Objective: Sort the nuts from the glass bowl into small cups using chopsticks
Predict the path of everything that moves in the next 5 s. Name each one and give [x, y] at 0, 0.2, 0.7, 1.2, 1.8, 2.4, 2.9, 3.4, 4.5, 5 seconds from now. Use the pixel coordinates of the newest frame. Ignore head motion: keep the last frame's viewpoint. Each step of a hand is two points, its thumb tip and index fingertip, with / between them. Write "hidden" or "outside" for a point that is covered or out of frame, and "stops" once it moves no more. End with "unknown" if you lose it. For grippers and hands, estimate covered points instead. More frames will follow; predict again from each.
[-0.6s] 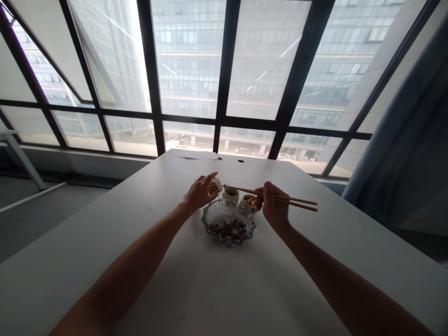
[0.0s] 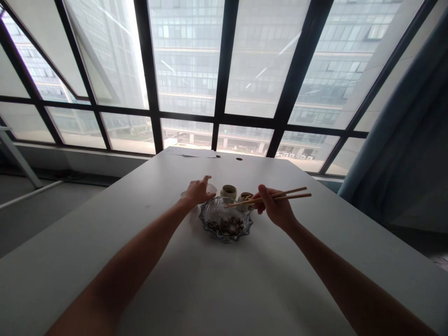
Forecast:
wooden chopsticks: [268, 199] [266, 208] [264, 206] [271, 207] [249, 194] [261, 200] [256, 201] [259, 201] [258, 201] [261, 207]
translucent square cup of dark seeds: [184, 195] [186, 196] [190, 198] stops
left hand: [215, 194]/[211, 177] [215, 192]/[209, 178] [197, 203]/[187, 186] [198, 206]/[192, 190] [199, 207]/[195, 190] [198, 207]/[194, 190] stops
right hand: [259, 185]/[253, 200] [251, 196]/[250, 211] [258, 193]/[253, 206] [264, 192]/[256, 204] [237, 182]/[236, 199] [246, 190]/[248, 207] [241, 193]/[242, 207] [243, 191]/[245, 206] [250, 188]/[248, 203] [266, 192]/[256, 204]

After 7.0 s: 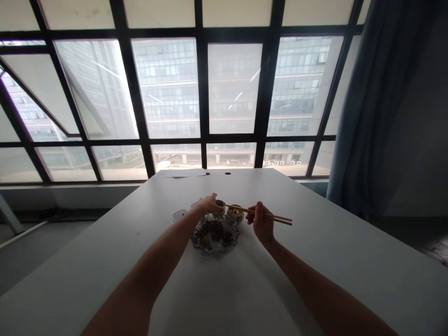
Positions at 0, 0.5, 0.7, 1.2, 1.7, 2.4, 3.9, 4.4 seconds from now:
wooden chopsticks: [259, 214] [249, 209] [244, 205] [249, 207] [242, 215] [244, 216] [249, 209] [248, 220]
left hand: [224, 210]/[218, 194] [222, 208]/[220, 189] [223, 209]/[220, 190] [223, 209]/[217, 196] [183, 220]/[178, 208] [181, 227]/[174, 211] [182, 228]/[176, 222] [182, 227]/[175, 213]
right hand: [258, 202]/[249, 210] [241, 200]/[238, 209] [233, 199]/[237, 209] [237, 199]/[239, 213] [227, 211]/[235, 223] [231, 210]/[236, 222] [244, 199]/[243, 211] [236, 212]/[237, 222]

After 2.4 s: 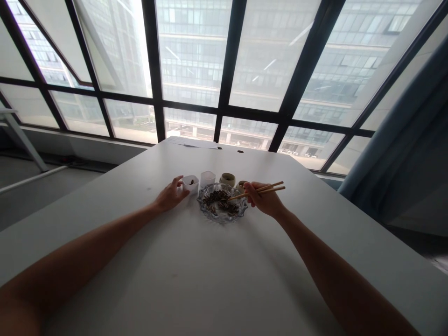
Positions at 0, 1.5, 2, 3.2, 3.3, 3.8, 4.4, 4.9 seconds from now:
wooden chopsticks: [257, 191] [263, 185] [262, 195] [277, 183] [278, 183] [273, 187] [265, 187] [262, 188]
left hand: [188, 191]/[183, 176] [190, 192]/[185, 185] [190, 191]/[185, 177] [234, 185]/[227, 174] [234, 185]/[227, 177] [236, 182]/[234, 169] [235, 183]/[231, 173] [234, 182]/[227, 171]
right hand: [244, 183]/[246, 195] [261, 174]/[255, 187] [251, 185]/[249, 195] [272, 171]/[265, 183] [273, 170]/[266, 182] [264, 177]/[259, 185] [257, 177]/[254, 187] [248, 180]/[249, 194]

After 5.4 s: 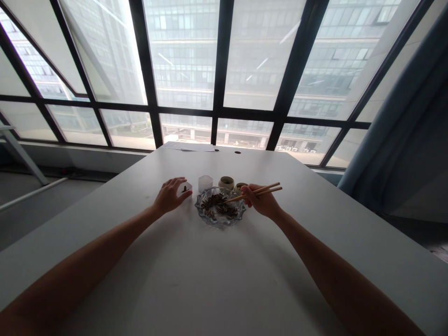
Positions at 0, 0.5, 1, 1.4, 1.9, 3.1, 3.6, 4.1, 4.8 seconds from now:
wooden chopsticks: [254, 193] [254, 195] [252, 207] [250, 212] [250, 210] [250, 200] [251, 198] [258, 200] [257, 195]
right hand: [242, 187]/[244, 198] [243, 186]/[243, 197] [246, 194]/[240, 206] [239, 202]/[236, 212] [241, 198]/[237, 210] [250, 186]/[243, 199] [255, 183]/[249, 196] [251, 190]/[247, 194] [248, 185]/[242, 194]

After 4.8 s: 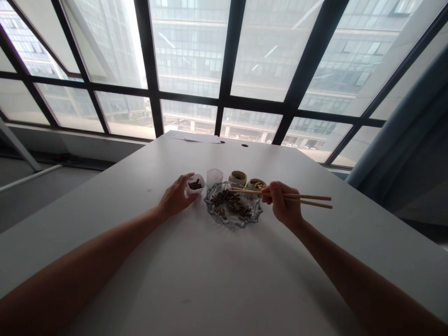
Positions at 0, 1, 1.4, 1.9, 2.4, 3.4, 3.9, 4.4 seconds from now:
wooden chopsticks: [281, 195] [271, 198] [269, 197] [269, 196] [267, 221] [259, 190] [266, 184] [262, 194]
left hand: [196, 194]/[194, 175] [198, 195]/[189, 173] [198, 193]/[190, 182] [198, 194]/[190, 185] stops
right hand: [272, 182]/[261, 192] [265, 185]/[256, 196] [262, 185]/[255, 194] [269, 181]/[264, 193] [255, 213]/[251, 216] [250, 179]/[240, 189] [252, 169]/[246, 185] [246, 186]/[248, 197]

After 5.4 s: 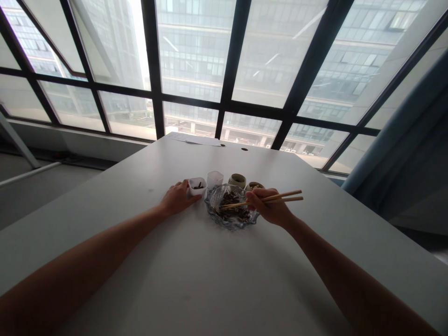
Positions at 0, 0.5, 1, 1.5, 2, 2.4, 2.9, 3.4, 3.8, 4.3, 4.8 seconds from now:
wooden chopsticks: [262, 201] [265, 198] [261, 202] [260, 202] [262, 198] [271, 188] [279, 187] [285, 188] [287, 189] [274, 195] [297, 185]
left hand: [199, 196]/[192, 186] [199, 196]/[191, 187] [199, 196]/[192, 187] [197, 194]/[190, 186] [197, 194]/[190, 184] [205, 180]/[197, 165] [219, 181]/[221, 161] [238, 184]/[234, 165] [241, 184]/[242, 163] [243, 184]/[243, 163] [242, 185]/[237, 168]
right hand: [247, 193]/[249, 207] [249, 191]/[250, 204] [244, 197]/[252, 211] [242, 194]/[250, 209] [249, 187]/[250, 201] [268, 175]/[262, 186] [279, 173]/[269, 185] [288, 173]/[275, 184] [288, 175]/[275, 185] [264, 184]/[260, 190] [286, 170]/[275, 188]

